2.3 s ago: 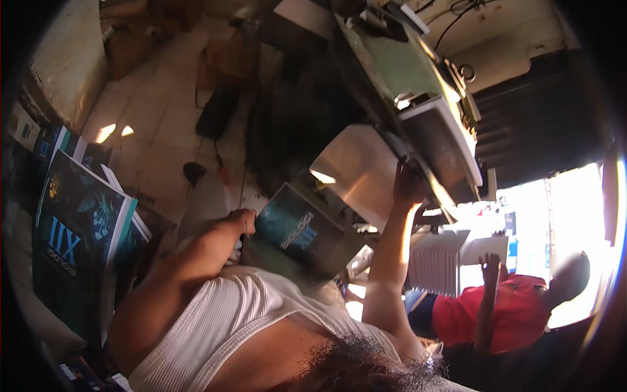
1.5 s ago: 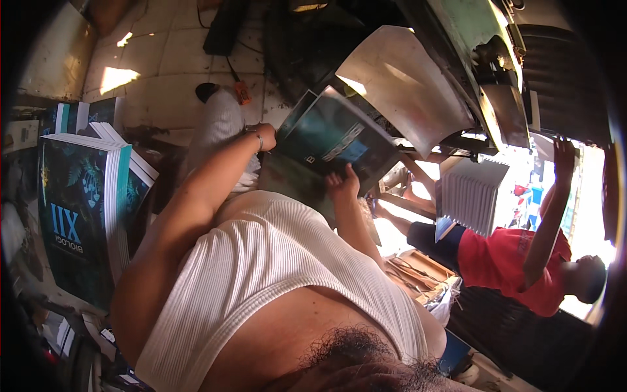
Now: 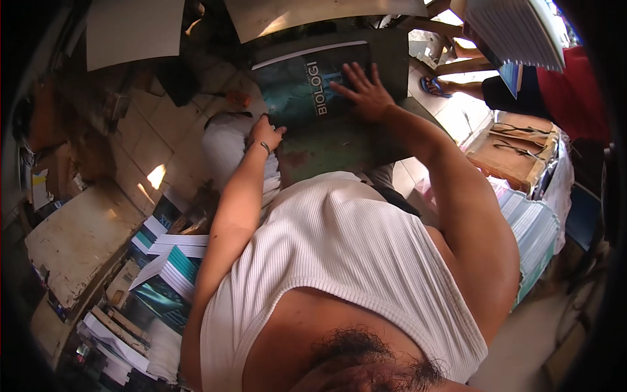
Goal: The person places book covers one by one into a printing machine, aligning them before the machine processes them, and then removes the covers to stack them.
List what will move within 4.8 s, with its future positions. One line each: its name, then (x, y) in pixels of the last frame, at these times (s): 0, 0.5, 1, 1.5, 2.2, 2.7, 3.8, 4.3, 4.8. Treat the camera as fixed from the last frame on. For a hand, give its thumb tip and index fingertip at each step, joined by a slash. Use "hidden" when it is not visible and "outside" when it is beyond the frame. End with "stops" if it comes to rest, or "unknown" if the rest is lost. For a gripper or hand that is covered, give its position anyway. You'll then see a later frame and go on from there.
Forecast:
teal Biologi XII book: hidden (178, 4) outside outside outside (325, 71) (315, 82) (319, 84) (315, 90)
left hand: (283, 129)/(269, 119) (273, 105)/(256, 97) outside (172, 185)/(165, 161) (231, 127)/(214, 122) (247, 126)/(225, 120) (293, 126)/(282, 123) (294, 125)/(278, 117) (294, 106)/(280, 97)
right hand: (352, 109)/(331, 83) (347, 46)/(345, 26) outside outside outside (360, 76)/(353, 81) (304, 122)/(287, 82) (369, 107)/(352, 76) outside

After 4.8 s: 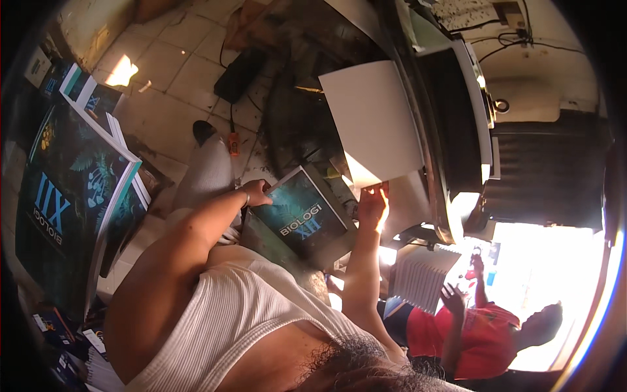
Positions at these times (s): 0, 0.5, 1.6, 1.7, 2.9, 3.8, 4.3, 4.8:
teal Biologi XII book: (372, 122) (421, 160) (409, 195) (406, 195) (366, 208) (301, 221) (301, 216) (295, 213)
left hand: (269, 206)/(266, 190) (278, 209)/(276, 195) (282, 211)/(278, 198) (282, 211)/(278, 198) (281, 210)/(277, 196) (256, 214)/(250, 205) (252, 214)/(248, 197) (251, 214)/(245, 194)
right hand: (383, 192)/(384, 180) (434, 156)/(428, 138) (388, 210)/(386, 206) (384, 213)/(382, 208) (361, 236)/(359, 230) (314, 245)/(325, 242) (260, 216)/(286, 188) (321, 253)/(337, 234)

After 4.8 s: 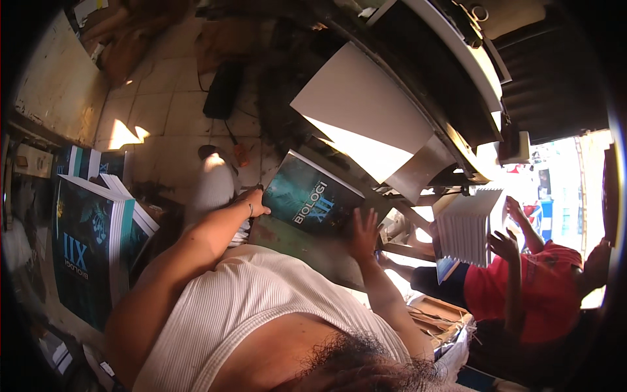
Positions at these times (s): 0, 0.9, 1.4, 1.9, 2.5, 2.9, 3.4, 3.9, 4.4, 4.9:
teal Biologi XII book: (362, 110) (415, 132) (338, 198) (303, 203) (315, 198) (323, 197) (299, 225) stops
teal Biologi XII book: hidden hidden hidden hidden hidden (327, 83) (327, 83) (361, 79) (405, 87) (422, 110)
left hand: (269, 212)/(260, 196) (271, 200)/(261, 170) (268, 196)/(259, 172) (286, 167)/(285, 146) (293, 159)/(293, 154) (294, 159)/(292, 154) (277, 168)/(271, 146) (238, 194)/(231, 166) stops
right hand: (349, 231)/(359, 208) (420, 156)/(421, 148) (368, 193)/(373, 178) (324, 188)/(324, 172) (323, 174)/(328, 172) (361, 199)/(366, 197) (367, 153)/(366, 147) (400, 83)/(393, 67) (415, 97)/(422, 85) (423, 122)/(432, 113)

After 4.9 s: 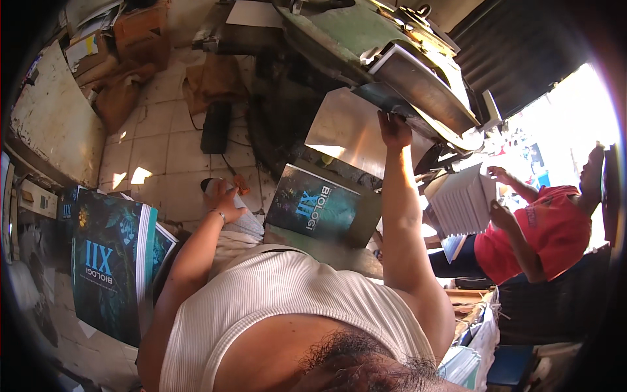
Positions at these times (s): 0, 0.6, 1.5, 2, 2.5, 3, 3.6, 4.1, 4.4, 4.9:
teal Biologi XII book: (387, 101) (347, 164) (316, 198) (326, 197) (323, 203) (312, 204) stops
teal Biologi XII book: hidden hidden (263, 64) (263, 64) (263, 64) (263, 64) (370, 87) (381, 96) (392, 120) (342, 169)
left hand: (245, 212)/(235, 189) (243, 213)/(234, 189) (288, 170)/(289, 167) (284, 171)/(284, 169) (280, 176)/(272, 174) (276, 180)/(263, 170) (244, 210)/(231, 186) stops
right hand: (394, 116)/(400, 106) (366, 178)/(367, 174) (318, 186)/(319, 177) (340, 193)/(343, 189) (347, 200)/(356, 201) (367, 154)/(370, 145) (380, 97)/(381, 85) (398, 114)/(400, 100) (394, 135)/(396, 124) (367, 177)/(368, 173)

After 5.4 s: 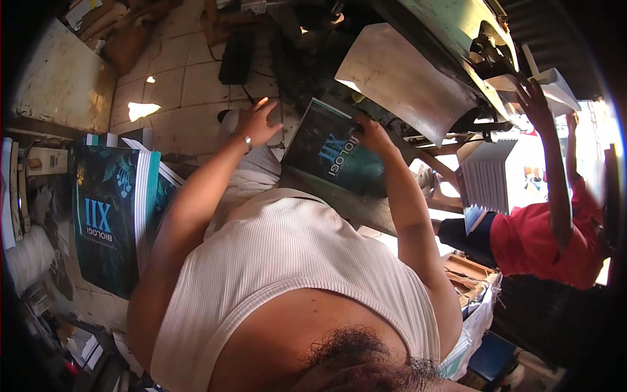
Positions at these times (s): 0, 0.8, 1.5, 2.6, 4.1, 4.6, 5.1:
teal Biologi XII book: hidden (285, 10) (285, 10) (434, 44) (333, 151) (338, 153) (339, 150)
left hand: (278, 126)/(272, 103) (312, 109)/(311, 103) (326, 119)/(329, 115) (258, 130)/(253, 109) (274, 118)/(270, 100) (311, 108)/(313, 102) (313, 112)/(312, 105)
right hand: (355, 136)/(354, 121) (337, 120)/(342, 116) (387, 131)/(391, 125) (444, 55)/(443, 39) (354, 138)/(351, 120) (329, 117)/(333, 111) (382, 146)/(387, 143)

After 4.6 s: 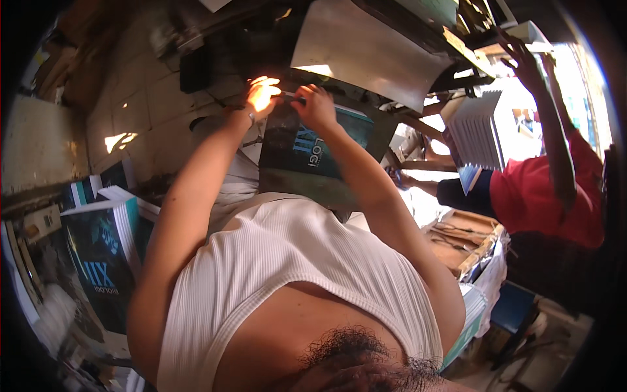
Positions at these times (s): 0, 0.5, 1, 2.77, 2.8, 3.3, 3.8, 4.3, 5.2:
teal Biologi XII book: hidden (279, 15) (279, 15) (377, 41) (386, 49) (317, 136) (306, 143) (317, 138) (316, 136)
left hand: (278, 100)/(278, 93) (280, 105)/(278, 97) (279, 110)/(268, 105) (305, 116)/(317, 103) (302, 116)/(313, 102) (240, 119)/(235, 102) (282, 100)/(284, 89) (279, 102)/(280, 97) (281, 112)/(270, 108)
right hand: (297, 106)/(301, 99) (361, 124)/(365, 119) (357, 126)/(363, 125) (408, 78)/(404, 73) (406, 83)/(402, 79) (342, 116)/(340, 98) (320, 120)/(316, 102) (319, 110)/(323, 105) (362, 127)/(368, 123)

